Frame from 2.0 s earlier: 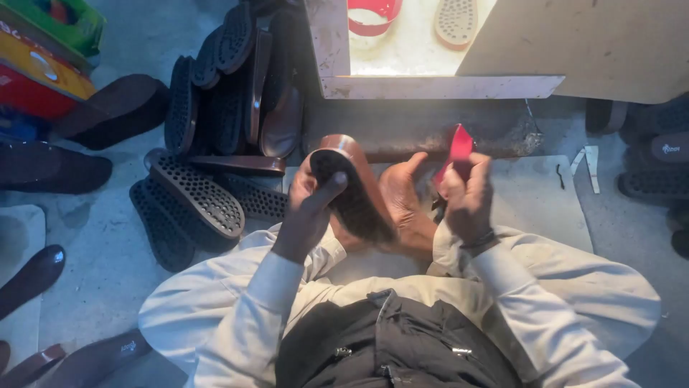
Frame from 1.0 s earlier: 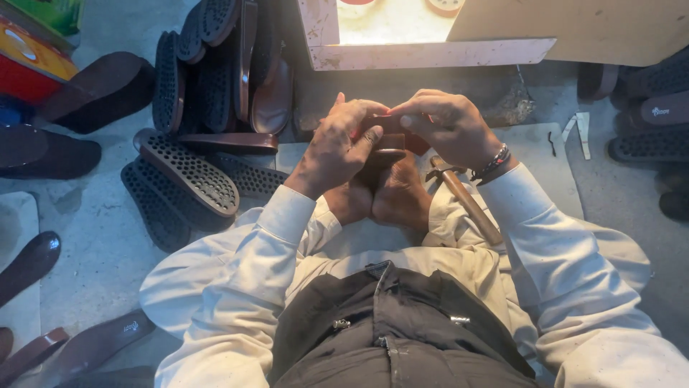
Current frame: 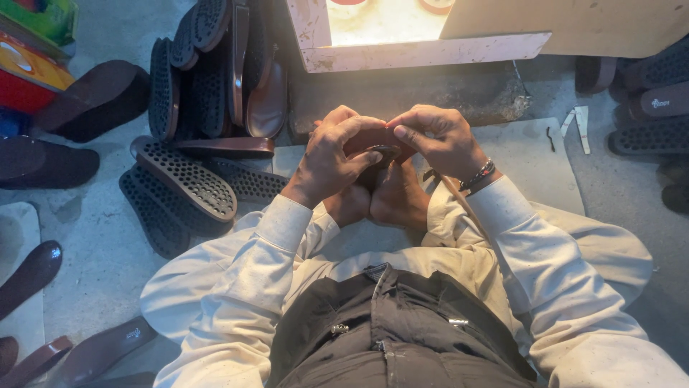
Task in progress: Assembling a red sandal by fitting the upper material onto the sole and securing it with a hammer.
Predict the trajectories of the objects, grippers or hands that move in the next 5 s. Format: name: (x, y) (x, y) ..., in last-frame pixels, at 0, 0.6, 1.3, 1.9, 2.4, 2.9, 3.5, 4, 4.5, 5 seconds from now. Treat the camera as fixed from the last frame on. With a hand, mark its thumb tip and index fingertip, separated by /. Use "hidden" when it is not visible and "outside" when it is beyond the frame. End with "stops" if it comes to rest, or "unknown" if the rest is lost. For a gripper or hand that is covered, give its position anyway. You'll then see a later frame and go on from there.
brown sandal sole: (377, 154) (376, 160) (376, 167) (382, 196) (361, 236) (361, 234) (367, 241) (366, 243) (365, 212) (364, 221)
red sandal upper: (379, 135) (376, 136) (380, 142) (402, 194) (378, 216) (372, 217) (366, 215) (363, 216) (356, 193) (355, 206)
left hand: (378, 154)/(382, 122) (377, 154)/(386, 124) (377, 162)/(384, 137) (394, 235)/(385, 208) (377, 266)/(361, 231) (378, 270)/(361, 233) (379, 254)/(376, 244) (377, 245)/(371, 238) (367, 227)/(364, 220) (369, 234)/(362, 234)
right hand: (396, 129)/(388, 127) (386, 138)/(385, 129) (384, 141)/(390, 143) (406, 181)/(398, 187) (363, 234)/(368, 230) (365, 221)/(372, 216) (366, 207)/(373, 205) (362, 211)/(368, 209) (363, 207)/(374, 173) (364, 208)/(367, 179)

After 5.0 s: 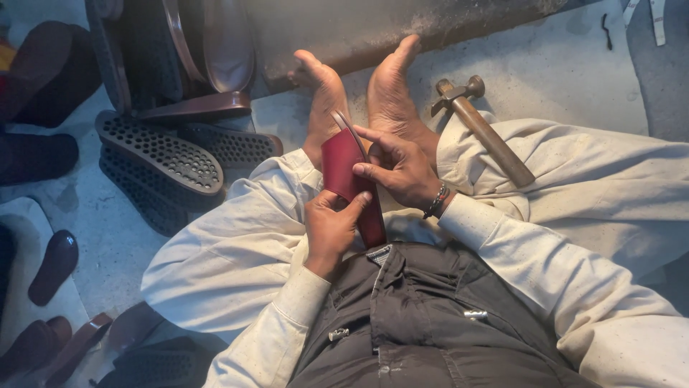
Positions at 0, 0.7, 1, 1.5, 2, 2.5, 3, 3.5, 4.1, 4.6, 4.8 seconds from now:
brown sandal sole: (358, 181) (356, 178) (355, 178) (356, 177) (357, 180) (369, 170) (360, 182) (357, 177) (358, 180) (360, 177) (361, 176)
red sandal upper: (346, 165) (348, 179) (348, 178) (353, 183) (353, 185) (360, 136) (379, 187) (375, 182) (376, 177) (375, 170) (373, 167)
left hand: (367, 195)/(359, 195) (337, 141)/(342, 153) (340, 139)/(343, 153) (342, 137)/(345, 150) (345, 135)/(346, 152) (337, 153)/(305, 142) (391, 239)/(354, 179) (385, 234)/(358, 183) (377, 223)/(360, 189) (366, 195)/(350, 157) (367, 190)/(353, 154)
right hand: (356, 166)/(357, 129) (355, 171)/(352, 133) (354, 171)/(352, 133) (346, 151)/(348, 128) (356, 160)/(352, 136) (378, 190)/(390, 132) (393, 209)/(384, 195) (381, 193)/(382, 194) (377, 183)/(385, 185) (374, 182)/(383, 188) (372, 184)/(382, 192)

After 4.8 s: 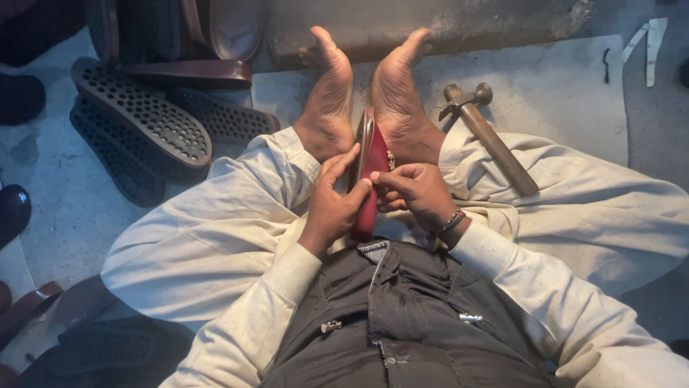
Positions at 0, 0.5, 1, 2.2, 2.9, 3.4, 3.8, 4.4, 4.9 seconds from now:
brown sandal sole: (363, 167) (354, 178) (360, 163) (377, 156) (383, 175) (335, 185) (340, 187) (331, 211) (326, 188)
red sandal upper: (376, 160) (370, 177) (376, 163) (392, 179) (397, 210) (337, 152) (341, 148) (333, 160) (319, 126)
wooden-handled hammer: (488, 138) (488, 138) (488, 138) (488, 138) (488, 138) (482, 129) (435, 59) (327, 115) (294, 194)
left hand: (367, 182)/(357, 143) (354, 192)/(355, 150) (367, 167)/(364, 134) (393, 155)/(381, 148) (398, 177)/(384, 181) (317, 190)/(306, 159) (330, 202)/(341, 177) (335, 198)/(350, 164) (315, 180)/(302, 153)
right hand: (372, 177)/(380, 186) (380, 140)/(376, 129) (388, 129)/(385, 126) (402, 142)/(424, 127) (398, 167)/(425, 160) (468, 147)/(485, 128) (439, 101)/(440, 34) (354, 146)/(333, 90) (303, 291)/(282, 161)

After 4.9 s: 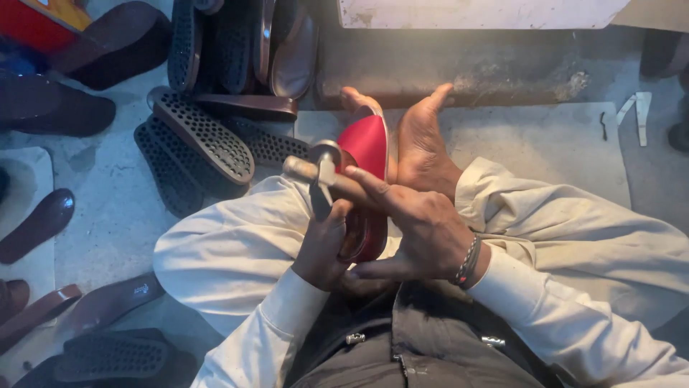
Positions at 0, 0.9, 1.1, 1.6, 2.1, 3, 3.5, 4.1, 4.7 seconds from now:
brown sandal sole: (364, 199) (330, 181) (392, 247) (381, 264) (362, 241) (332, 237) (333, 238) (354, 222) (388, 245)
red sandal upper: (364, 145) (372, 213) (395, 325) (386, 323) (367, 272) (345, 254) (349, 259) (370, 275) (388, 307)
wooden-handled hammer: (350, 190) (502, 106) (480, 88) (365, 178) (353, 214) (473, 213) (412, 269) (438, 236) (456, 113)
left hand: (356, 190)/(345, 169) (313, 135)/(283, 93) (404, 174)/(381, 145) (392, 171)/(404, 112) (328, 173)/(342, 162) (292, 173)/(298, 161) (298, 177)/(304, 175) (339, 157)/(334, 141) (400, 161)/(399, 141)
right hand: (347, 281)/(344, 161) (494, 163)/(486, 95) (523, 205)/(447, 61) (405, 215)/(363, 143) (370, 255)/(348, 186) (465, 233)/(448, 198) (400, 290)/(376, 270) (407, 248)/(410, 235) (411, 148)/(406, 140)

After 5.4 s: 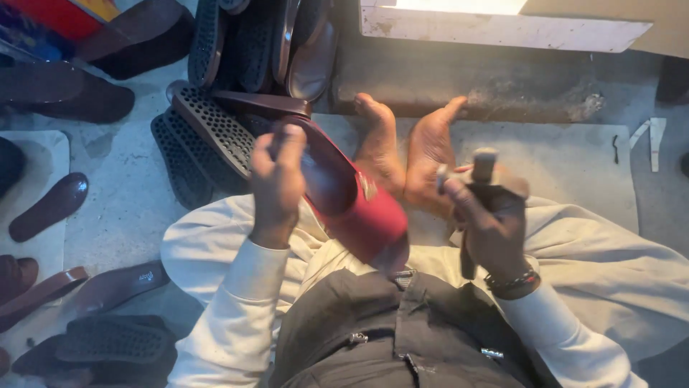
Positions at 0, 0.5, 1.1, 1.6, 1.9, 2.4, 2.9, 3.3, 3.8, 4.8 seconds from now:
brown sandal sole: (339, 194) (327, 131) (385, 160) (384, 166) (373, 180) (401, 155) (401, 157) (404, 154) (405, 154) (257, 74)
red sandal upper: (368, 221) (306, 90) (387, 113) (391, 121) (379, 142) (408, 168) (410, 170) (412, 170) (412, 171) (220, 28)
wooden-handled hammer: (479, 199) (441, 211) (465, 180) (477, 189) (489, 169) (508, 162) (459, 121) (464, 129) (495, 120) (489, 168)
left hand: (297, 124)/(290, 135) (348, 139)/(339, 145) (406, 183)/(379, 166) (379, 181)/(385, 177) (378, 212)/(368, 190) (366, 187)/(382, 150) (368, 179)/(382, 159) (369, 179)/(383, 159) (370, 180)/(382, 160) (340, 179)/(330, 190)
right hand: (447, 178)/(445, 192) (403, 199)/(413, 200) (432, 174)/(429, 176) (429, 175)/(434, 161) (460, 153)/(465, 159) (492, 154)/(493, 149) (440, 119)/(447, 100) (447, 129)/(457, 104) (475, 113)/(484, 110) (289, 106)/(284, 105)

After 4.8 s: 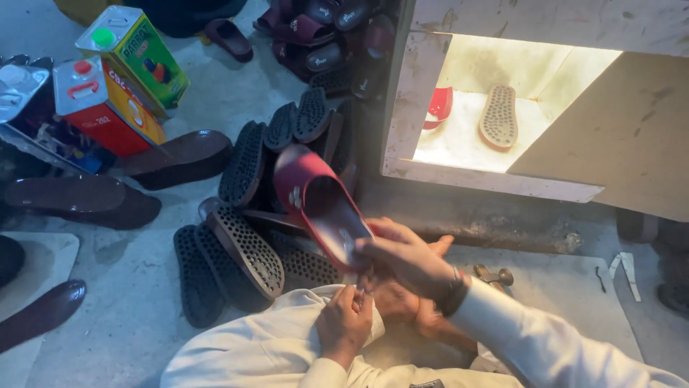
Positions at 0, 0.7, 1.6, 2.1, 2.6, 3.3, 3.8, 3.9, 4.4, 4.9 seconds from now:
red sandal upper: (437, 108) (437, 108) (437, 108) (437, 108) (437, 108) (473, 150) (436, 213) (428, 220) (435, 270) (411, 296)
brown sandal sole: (498, 116) (498, 116) (498, 116) (498, 116) (498, 116) (498, 116) (503, 118) (496, 127) (533, 227) (452, 272)
left hand: (369, 297)/(359, 308) (375, 307)/(365, 302) (416, 240)/(385, 215) (420, 235)/(387, 233) (422, 241)/(394, 236) (462, 173)/(466, 181) (442, 257)/(425, 270) (440, 266)/(439, 268) (445, 343)/(442, 341) (400, 285)/(407, 275)
right hand: (357, 243)/(345, 237) (372, 295)/(365, 292) (435, 282)/(429, 280) (428, 276)/(430, 273) (445, 167)/(446, 165) (478, 183)/(466, 186) (512, 133)/(542, 123) (512, 132)/(521, 131) (497, 241)/(507, 221) (434, 285)/(443, 267)

